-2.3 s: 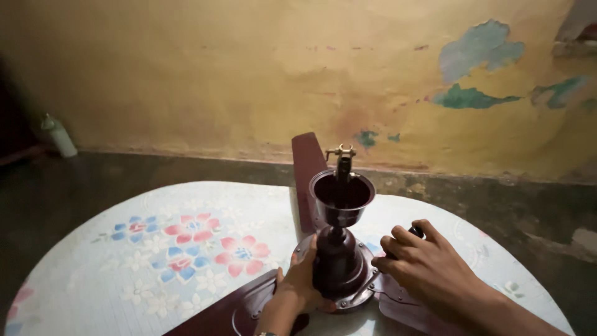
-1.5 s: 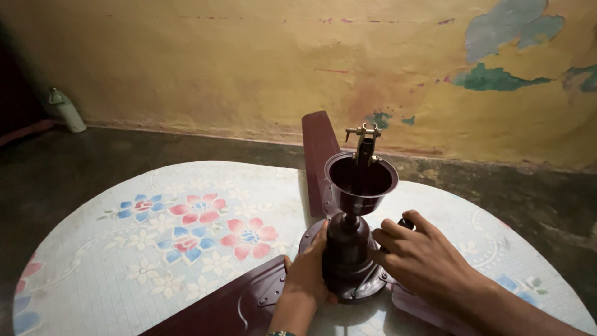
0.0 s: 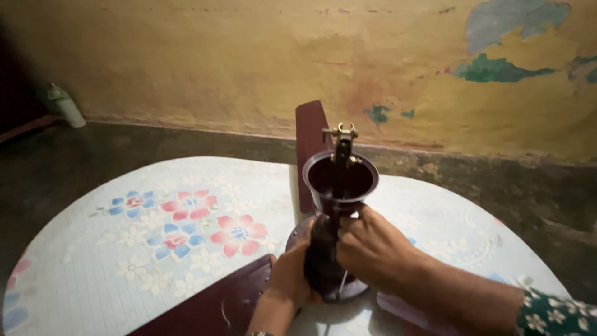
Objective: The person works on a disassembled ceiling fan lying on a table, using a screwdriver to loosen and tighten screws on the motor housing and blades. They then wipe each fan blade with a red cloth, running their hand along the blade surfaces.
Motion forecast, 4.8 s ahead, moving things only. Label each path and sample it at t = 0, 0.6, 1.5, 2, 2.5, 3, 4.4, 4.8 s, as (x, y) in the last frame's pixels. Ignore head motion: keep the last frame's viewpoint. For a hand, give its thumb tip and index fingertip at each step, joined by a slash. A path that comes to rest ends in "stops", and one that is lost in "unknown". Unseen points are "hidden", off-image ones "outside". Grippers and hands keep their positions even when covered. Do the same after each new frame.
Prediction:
black-handled screwdriver: (350, 254) (354, 252) (352, 253) (352, 259) (361, 263) (355, 264) stops
left hand: (317, 290)/(307, 219) (324, 290)/(313, 217) (333, 255)/(319, 216) (334, 262)/(321, 221) (326, 272)/(320, 217) (326, 281)/(316, 218) (324, 284)/(317, 219) (321, 281)/(318, 220)
right hand: (359, 254)/(364, 253) (362, 254)/(362, 251) (360, 250)/(362, 246) (369, 259)/(368, 251) (374, 275)/(381, 266) (367, 278)/(372, 277) (363, 266)/(364, 258) (364, 270)/(368, 264)

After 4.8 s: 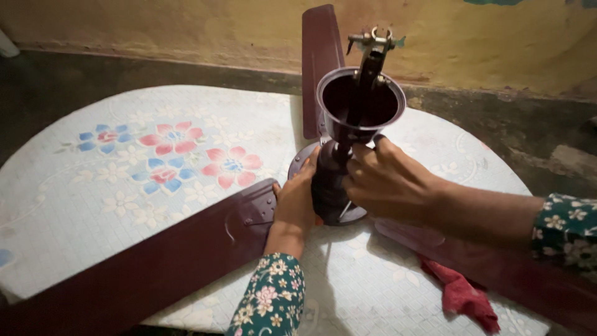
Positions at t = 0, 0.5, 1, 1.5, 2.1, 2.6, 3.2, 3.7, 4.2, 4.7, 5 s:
black-handled screwdriver: (358, 184) (383, 178) (414, 166) (399, 164) (383, 169) (381, 178) (393, 177) (410, 165) (404, 163) (399, 167) (391, 167)
left hand: (319, 203)/(317, 145) (330, 203)/(312, 133) (339, 215)/(338, 135) (363, 182)/(321, 131) (355, 188)/(323, 140) (357, 190)/(331, 140) (358, 191)/(329, 135) (354, 194)/(331, 138) (352, 195)/(328, 141) (350, 196)/(329, 142) (348, 196)/(324, 142)
right hand: (368, 188)/(372, 183) (393, 187)/(390, 180) (428, 167)/(423, 165) (407, 164)/(402, 159) (397, 175)/(399, 171) (397, 174)/(401, 171) (409, 181)/(408, 177) (423, 167)/(412, 164) (415, 168)/(397, 161) (412, 170)/(396, 164) (405, 169)/(408, 164)

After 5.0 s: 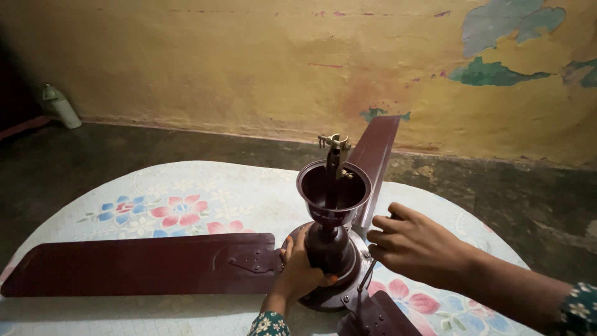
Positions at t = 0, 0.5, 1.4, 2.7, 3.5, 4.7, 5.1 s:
black-handled screwdriver: (377, 254) (376, 258) (394, 256) (438, 306) outside (417, 273) (413, 248)
maroon three-blade ceiling fan: (328, 260) (327, 261) (330, 262) (327, 253) (328, 274) (326, 254) (329, 254)
left hand: (339, 280)/(316, 221) (336, 281)/(313, 224) (340, 279)/(316, 224) outside/(361, 322) outside (209, 303)/(209, 296) (317, 262)/(281, 206)
right hand: (391, 257)/(393, 252) (388, 260)/(396, 255) (411, 257)/(405, 252) (466, 323)/(447, 309) outside (440, 285)/(430, 277) (428, 249)/(413, 242)

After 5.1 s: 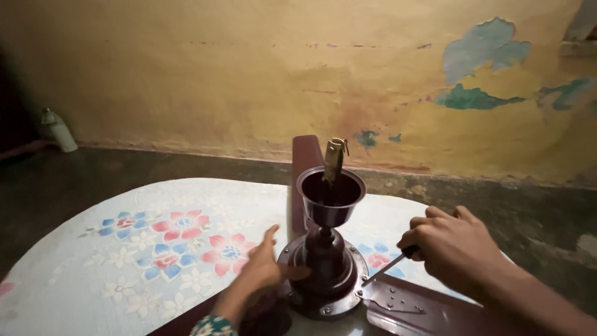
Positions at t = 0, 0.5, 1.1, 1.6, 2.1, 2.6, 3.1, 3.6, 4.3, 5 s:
black-handled screwdriver: (403, 256) (360, 268) (335, 268) (338, 270) (346, 271) (384, 254) (381, 254) (381, 264) (377, 265) (367, 271)
left hand: (312, 274)/(276, 221) (346, 283)/(324, 228) (344, 278)/(327, 221) (338, 278)/(321, 232) (343, 277)/(321, 227) (354, 279)/(325, 220) (349, 286)/(326, 226) (348, 289)/(324, 228) (346, 292)/(324, 230) (349, 294)/(325, 229)
right hand: (417, 255)/(403, 249) (375, 277)/(363, 274) (344, 281)/(329, 274) (347, 281)/(351, 273) (358, 277)/(361, 272) (389, 265)/(380, 257) (392, 257)/(376, 253) (393, 266)/(382, 265) (387, 271)/(379, 265) (381, 276)/(387, 269)

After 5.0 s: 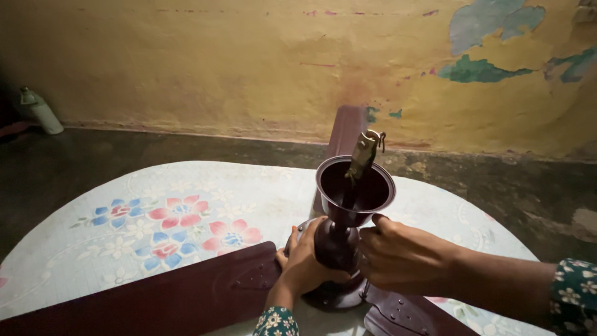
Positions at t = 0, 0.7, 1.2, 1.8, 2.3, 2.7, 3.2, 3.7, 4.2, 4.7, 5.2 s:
black-handled screwdriver: (371, 260) (399, 245) (386, 251) (381, 256) (372, 259) (373, 260) (381, 261) (427, 283) (452, 278) (429, 242) (386, 253)
maroon three-blade ceiling fan: (333, 259) (333, 258) (331, 257) (328, 260) (323, 260) (327, 262) (326, 259) (327, 271) (326, 276) (325, 259) (327, 259)
left hand: (351, 281)/(326, 215) (347, 278)/(314, 208) (355, 279)/(320, 220) (351, 279)/(315, 223) (347, 279)/(313, 222) (349, 282)/(315, 218) (338, 292)/(292, 262) outside/(335, 314) outside (298, 280)/(269, 245) (349, 263)/(318, 198)
right hand: (385, 265)/(392, 258) (414, 248)/(413, 242) (404, 253)/(396, 247) (397, 255)/(393, 251) (392, 256)/(390, 253) (391, 261)/(391, 257) (390, 257)/(386, 251) (445, 293)/(438, 289) (468, 292)/(459, 281) (448, 255)/(436, 239) (404, 258)/(388, 253)

